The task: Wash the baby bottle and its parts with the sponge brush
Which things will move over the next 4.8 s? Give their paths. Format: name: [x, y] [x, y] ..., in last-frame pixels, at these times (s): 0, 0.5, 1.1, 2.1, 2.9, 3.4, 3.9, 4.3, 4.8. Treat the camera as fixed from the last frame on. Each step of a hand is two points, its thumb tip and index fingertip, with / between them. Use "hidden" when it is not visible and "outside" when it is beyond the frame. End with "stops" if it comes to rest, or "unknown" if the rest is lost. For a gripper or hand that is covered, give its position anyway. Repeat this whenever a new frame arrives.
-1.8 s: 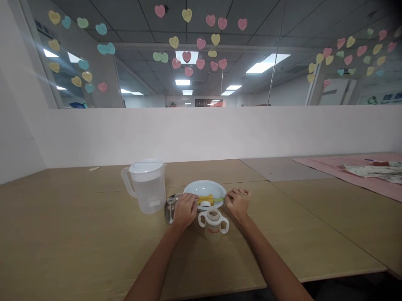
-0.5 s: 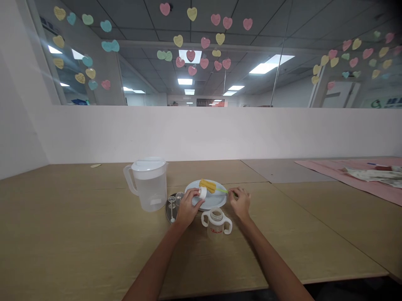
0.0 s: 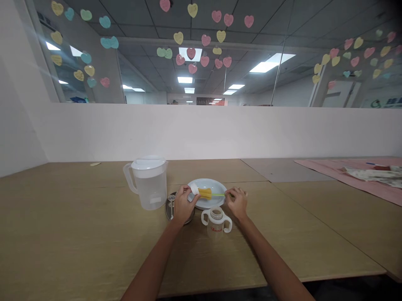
yellow sponge brush with green handle: [213, 195] [213, 196] [213, 197] [217, 188] [213, 196] [220, 190] stops
white bottle collar ring: [194, 190] [194, 189] [192, 189] [200, 192] [198, 188] [184, 192] [184, 201] [187, 206] [187, 207]
left hand: [198, 194]/[196, 192] [195, 193]/[196, 193] [191, 193]/[194, 195] [196, 196]/[200, 196] [195, 194]/[198, 193] [185, 191]/[185, 193] [186, 200]/[184, 205] [188, 203]/[186, 207] [186, 204]/[186, 206]

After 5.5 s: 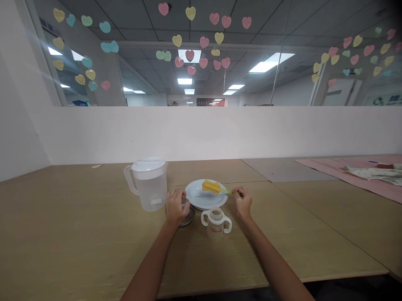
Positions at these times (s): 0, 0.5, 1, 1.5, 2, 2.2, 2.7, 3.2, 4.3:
yellow sponge brush with green handle: [220, 190] [221, 189] [221, 189] [224, 185] [221, 188] [223, 187] [220, 192] [217, 194] [206, 192]
clear baby bottle with white handles: [215, 222] [224, 223] [228, 223] [197, 196] [195, 192] stops
left hand: [187, 200]/[187, 197] [233, 231]/[225, 205] [237, 243]/[224, 204] [202, 200]/[188, 188] [198, 197]/[192, 188] [198, 197]/[194, 189] [197, 198]/[199, 192] [195, 200]/[202, 196] [196, 199]/[203, 194]
right hand: [235, 191]/[232, 193] [235, 190]/[232, 193] [235, 190]/[232, 193] [238, 189]/[234, 190] [235, 190]/[233, 192] [236, 189]/[234, 192] [235, 192]/[235, 194] [232, 195]/[231, 195] [225, 197]/[218, 192]

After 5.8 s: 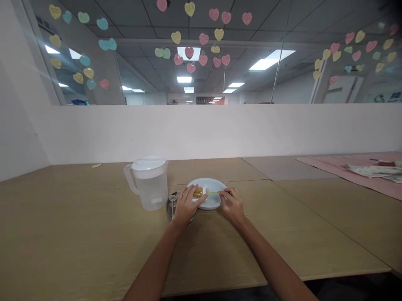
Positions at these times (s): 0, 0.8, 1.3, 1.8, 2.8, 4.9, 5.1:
yellow sponge brush with green handle: [208, 193] [208, 191] [213, 189] [232, 187] [228, 190] [231, 203] [231, 203]
clear baby bottle with white handles: [197, 193] [196, 192] [192, 190] [191, 189] [218, 217] stops
clear nipple with weighted straw: [173, 203] [173, 203] [173, 203] [173, 203] [173, 203] [185, 179] [195, 177]
thin wire straw brush: hidden hidden hidden [210, 194] [210, 194] hidden [226, 188]
left hand: [198, 199]/[206, 195] [197, 198]/[206, 193] [191, 196]/[201, 190] [195, 193]/[188, 183] [222, 226]/[214, 204] [184, 183]/[186, 181] [192, 182]/[194, 180]
right hand: [223, 196]/[218, 193] [226, 194]/[222, 192] [231, 192]/[229, 191] [242, 195]/[240, 192] [231, 195]/[232, 202] unknown

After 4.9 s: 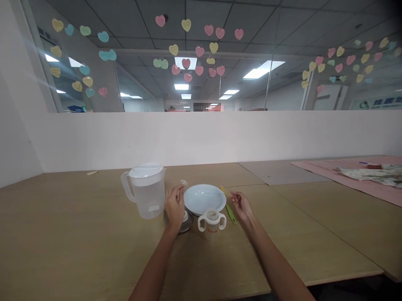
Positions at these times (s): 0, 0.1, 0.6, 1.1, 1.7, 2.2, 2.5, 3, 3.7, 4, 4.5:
clear nipple with weighted straw: [183, 186] [192, 183] [202, 195] [204, 200] [205, 199] [210, 204] [211, 203] [210, 202] [215, 202] [213, 201] [211, 202]
thin wire straw brush: hidden [223, 194] [224, 196] [218, 197] [214, 195] [212, 200] [212, 199] hidden hidden hidden [220, 194]
left hand: [182, 190]/[184, 187] [190, 188]/[192, 186] [201, 197]/[204, 195] [204, 201]/[207, 199] [203, 200]/[206, 197] [207, 204]/[211, 202] stops

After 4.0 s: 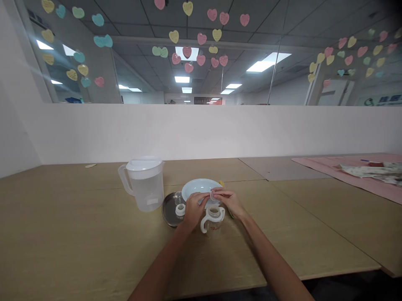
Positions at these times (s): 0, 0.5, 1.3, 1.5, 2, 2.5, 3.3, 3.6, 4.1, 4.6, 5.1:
white bottle collar ring: [180, 210] [180, 210] [180, 210] [180, 210] [180, 210] [180, 210] [180, 210] [180, 210] [180, 210] [183, 207] [185, 192]
clear nipple with weighted straw: [212, 196] [209, 197] [199, 193] [195, 194] [186, 184] [199, 197] [215, 202] [215, 208] stops
thin wire straw brush: hidden [221, 190] [223, 192] [224, 193] [213, 190] [212, 190] [212, 193] [212, 192] [205, 194] [209, 195] [209, 195]
left hand: [208, 197]/[212, 196] [206, 198]/[210, 196] [193, 194]/[200, 191] [196, 198]/[202, 198] [190, 186]/[189, 183] [201, 190]/[198, 186] [214, 205]/[216, 204] [206, 204]/[213, 203] [218, 220]/[219, 195] [180, 208]/[183, 200] [178, 192]/[184, 189]
right hand: [215, 196]/[213, 193] [233, 182]/[232, 184] [239, 182]/[239, 184] [235, 183]/[234, 185] [225, 187]/[224, 190] [224, 187]/[223, 190] [223, 189]/[223, 192] [223, 190]/[223, 193] [224, 191]/[223, 192] [225, 191]/[223, 192] [221, 191]/[218, 190]

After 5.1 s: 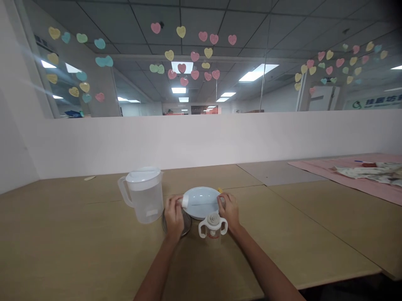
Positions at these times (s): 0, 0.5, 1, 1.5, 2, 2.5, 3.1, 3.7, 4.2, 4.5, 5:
white bottle collar ring: [185, 201] [210, 197] [214, 201] [218, 199] [219, 199] [228, 197] [227, 203] [213, 216] stops
clear nipple with weighted straw: [214, 219] [214, 219] [214, 219] [214, 219] [214, 219] [214, 219] [213, 214] [213, 209] stops
left hand: [177, 202]/[183, 198] [204, 198]/[209, 197] [209, 203]/[212, 201] [210, 203]/[214, 203] [212, 205]/[217, 204] [207, 207]/[209, 199] [218, 220]/[220, 214] [213, 218]/[211, 208] [212, 219]/[208, 202] [215, 224]/[210, 203] [215, 225]/[208, 203]
right hand: [220, 199]/[218, 198] [215, 202]/[208, 193] [211, 206]/[209, 196] [216, 203]/[215, 199] [220, 202]/[218, 200] [223, 199]/[228, 192] [223, 203]/[224, 200] [212, 218]/[212, 212] [211, 215]/[212, 214] [212, 214]/[213, 213] [213, 216]/[211, 216]

